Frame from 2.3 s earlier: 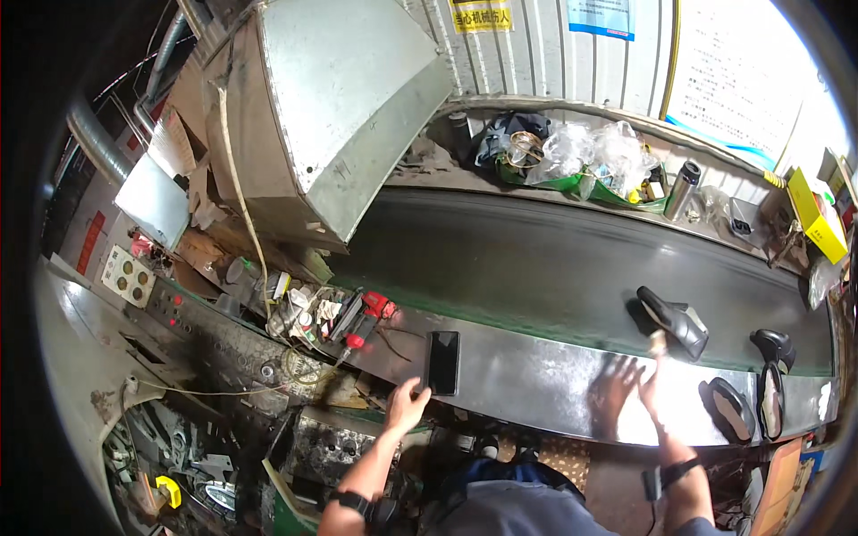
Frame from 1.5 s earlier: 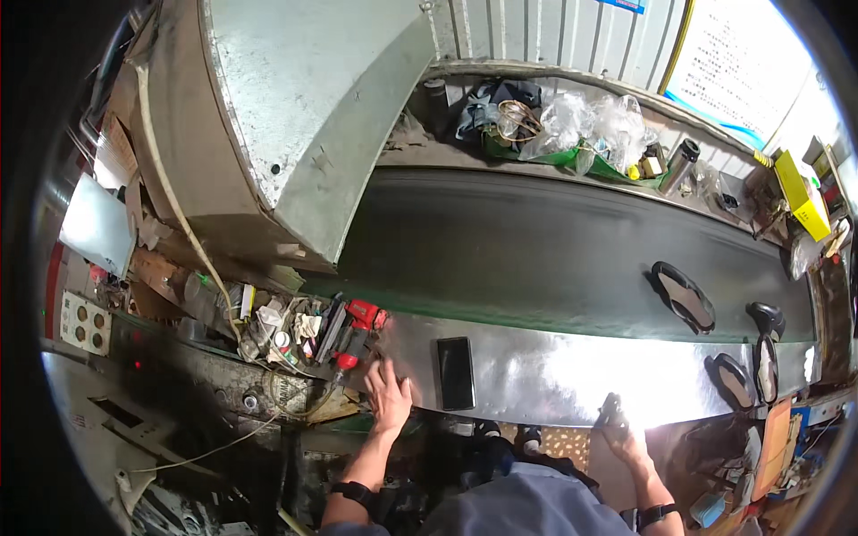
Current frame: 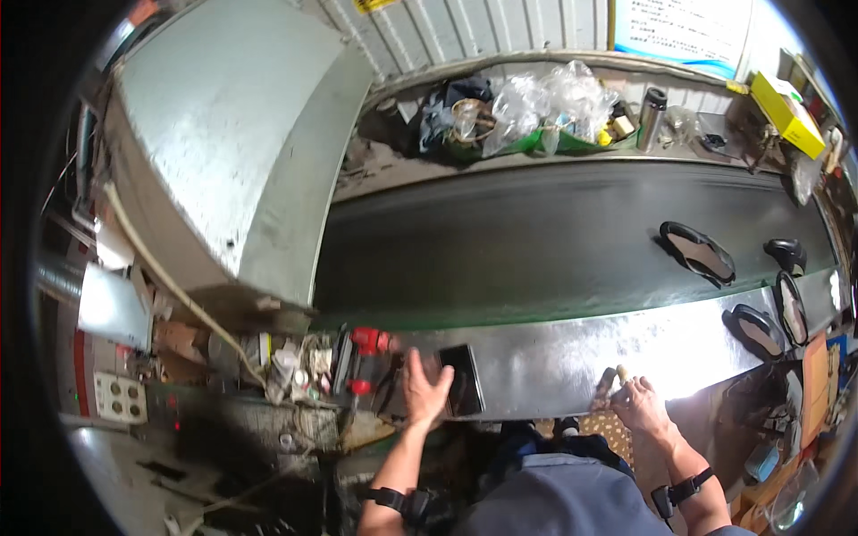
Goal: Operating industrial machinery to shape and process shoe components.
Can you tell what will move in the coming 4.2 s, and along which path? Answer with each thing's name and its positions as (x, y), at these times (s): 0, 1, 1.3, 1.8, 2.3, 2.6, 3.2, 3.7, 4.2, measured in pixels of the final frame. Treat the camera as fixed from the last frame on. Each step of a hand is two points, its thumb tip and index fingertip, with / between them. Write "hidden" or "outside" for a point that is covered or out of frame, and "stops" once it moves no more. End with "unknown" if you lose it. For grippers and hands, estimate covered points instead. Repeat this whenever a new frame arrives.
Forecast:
black leather shoe upper: hidden hidden (488, 316) (604, 371) (598, 385) (580, 385) (590, 380) (594, 359) (597, 372)
left hand: (449, 372)/(411, 350) (355, 281)/(353, 267) (500, 310)/(487, 302) (537, 366)/(533, 351) (559, 388)/(558, 367) (544, 410)/(544, 384) (481, 369)/(473, 357) (345, 303)/(328, 298) (318, 292)/(297, 289)
right hand: (616, 406)/(622, 382) (555, 356)/(573, 325) (530, 341)/(550, 311) (672, 392)/(643, 384) (670, 405)/(654, 404) (659, 399)/(644, 401) (627, 416)/(633, 394) (612, 418)/(619, 403) (597, 432)/(616, 413)

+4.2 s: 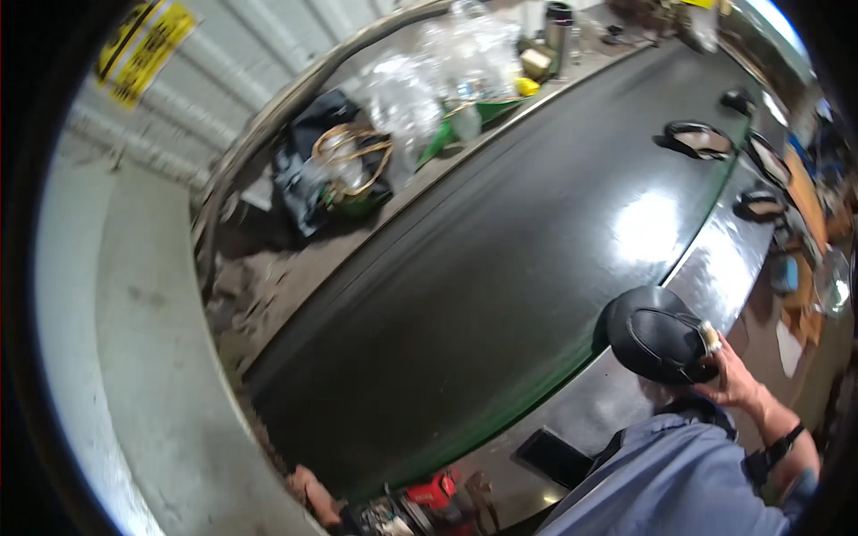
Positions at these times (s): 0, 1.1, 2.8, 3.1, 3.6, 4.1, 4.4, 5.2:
black leather shoe upper: (660, 335) (659, 336) (650, 358) (667, 365) (667, 427) outside outside outside
green shoe last: hidden hidden (693, 382) (712, 378) (723, 429) outside hidden outside
left hand: (309, 442)/(287, 454) (298, 436)/(283, 451) (591, 329)/(584, 338) (635, 337)/(606, 349) (636, 412)/(614, 420) outside unknown
right hand: (699, 391)/(704, 361) (697, 393)/(706, 366) (685, 408)/(697, 365) (703, 401)/(706, 355) (702, 405)/(679, 368) outside outside outside

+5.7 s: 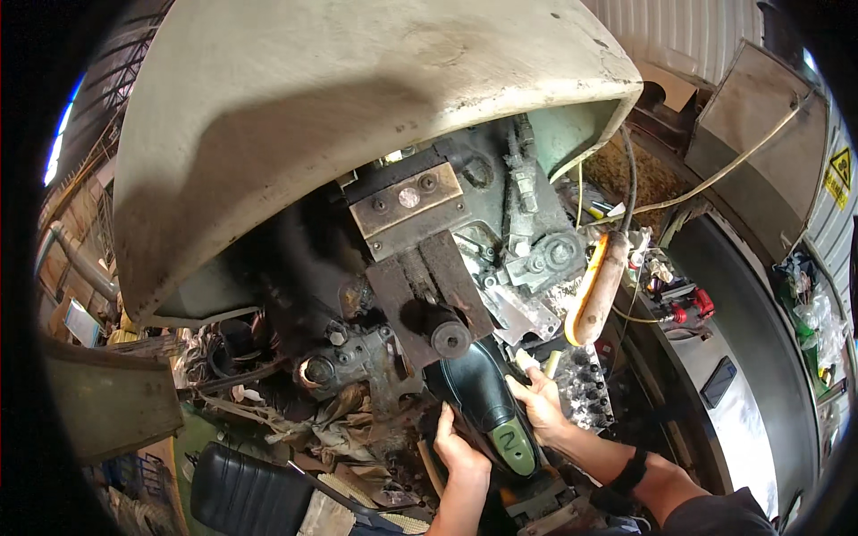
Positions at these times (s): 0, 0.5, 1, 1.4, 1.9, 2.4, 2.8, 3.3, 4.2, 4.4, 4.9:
black leather shoe upper: (483, 393) (484, 396) (481, 393) (481, 383) (481, 383) (470, 366) (463, 370) (468, 383) (467, 387) stops
green shoe last: (512, 446) (511, 445) (512, 446) (514, 441) (514, 441) (507, 430) (496, 436) (484, 433) (468, 430) stops
left hand: (443, 405)/(459, 390) (436, 406)/(448, 393) (437, 402)/(458, 386) (380, 473)/(386, 475) (444, 509)/(445, 509) (438, 423)/(449, 407) (446, 410)/(464, 392) (519, 431)/(459, 403) (513, 426)/(448, 402) stops
right hand: (507, 379)/(510, 358) (506, 372)/(508, 357) (508, 369)/(503, 361) (592, 368)/(605, 347) (590, 369)/(611, 350) (522, 374)/(509, 370) (515, 381)/(506, 378) (581, 389)/(591, 376) (564, 423)/(563, 410) (566, 422)/(567, 412) (566, 420)/(568, 415)

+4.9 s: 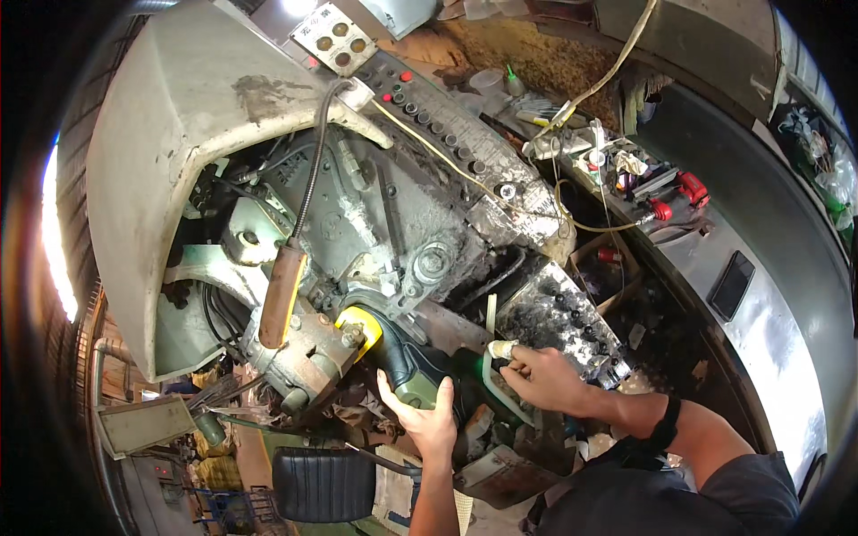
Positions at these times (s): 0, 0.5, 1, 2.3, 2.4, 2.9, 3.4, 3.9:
black leather shoe upper: (402, 358) (400, 357) (399, 355) (391, 366) (391, 366) (383, 428) (503, 494) (727, 416)
green shoe last: (417, 391) (416, 393) (416, 392) (407, 403) (406, 404) (433, 444) (599, 459) (726, 439)
left hand: (448, 383)/(382, 371) (446, 385)/(382, 372) (443, 385)/(380, 372) (453, 431)/(417, 400) (422, 420)/(394, 400) (389, 416)/(361, 390) (510, 497)/(492, 448) (685, 334)/(681, 329)
right hand: (507, 371)/(512, 363) (507, 371)/(514, 366) (506, 370)/(515, 365) (454, 383)/(473, 332) (440, 403)/(460, 341) (445, 466)/(457, 382) (568, 500)/(586, 460) (699, 474)/(746, 417)

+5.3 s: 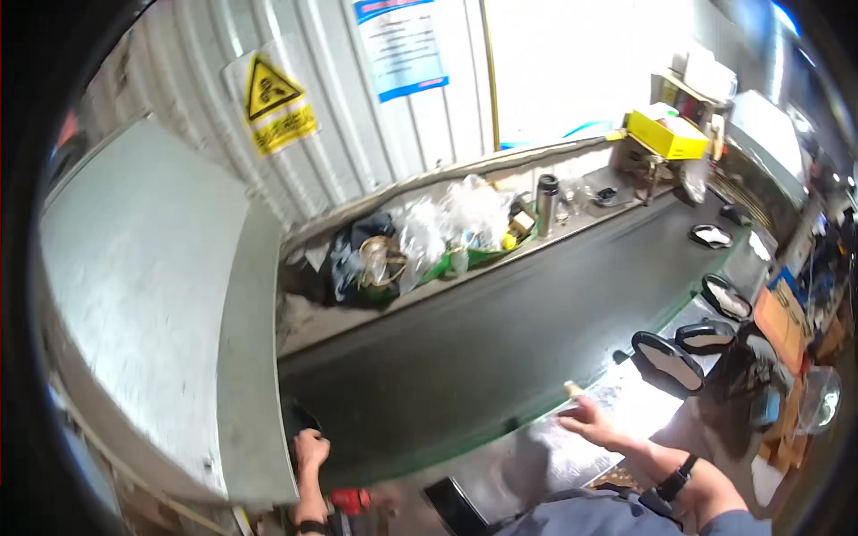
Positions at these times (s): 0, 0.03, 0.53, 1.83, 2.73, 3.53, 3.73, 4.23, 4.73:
black leather shoe upper: (303, 423) (321, 418) (481, 408) (591, 405) (544, 450) (569, 470) (563, 488) outside hidden
green shoe last: hidden hidden hidden (540, 440) (581, 477) (611, 486) (614, 499) outside hidden
left hand: (337, 431)/(328, 420) (347, 424)/(341, 417) (281, 417)/(272, 420) (610, 446)/(596, 454) (503, 416)/(502, 424) (543, 443)/(526, 450) (530, 465)/(514, 471) outside unknown
right hand: (569, 420)/(578, 389) (558, 420)/(568, 390) (527, 414)/(535, 390) (662, 408)/(648, 414) (588, 501)/(592, 480) (616, 501)/(610, 457) (596, 478)/(584, 450) outside unknown

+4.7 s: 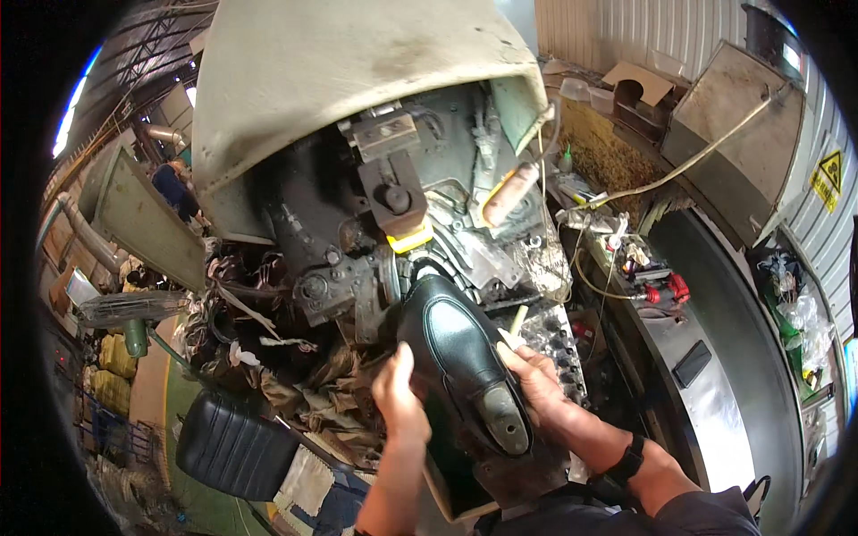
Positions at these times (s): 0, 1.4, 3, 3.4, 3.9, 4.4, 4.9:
black leather shoe upper: (456, 351) (449, 323) (443, 314) stops
green shoe last: (503, 418) (475, 382) (465, 379) stops
left hand: (400, 351)/(412, 348) (426, 350)/(436, 343) (385, 432)/(390, 431) (398, 464)/(398, 463) (395, 461)/(392, 458) (408, 372)/(409, 363) (413, 336)/(440, 325)
right hand: (499, 348)/(494, 342) (481, 324)/(475, 320) (557, 354)/(581, 335) (584, 351)/(606, 332) (564, 391)/(576, 384) (519, 334)/(516, 331) (484, 328)/(460, 334)

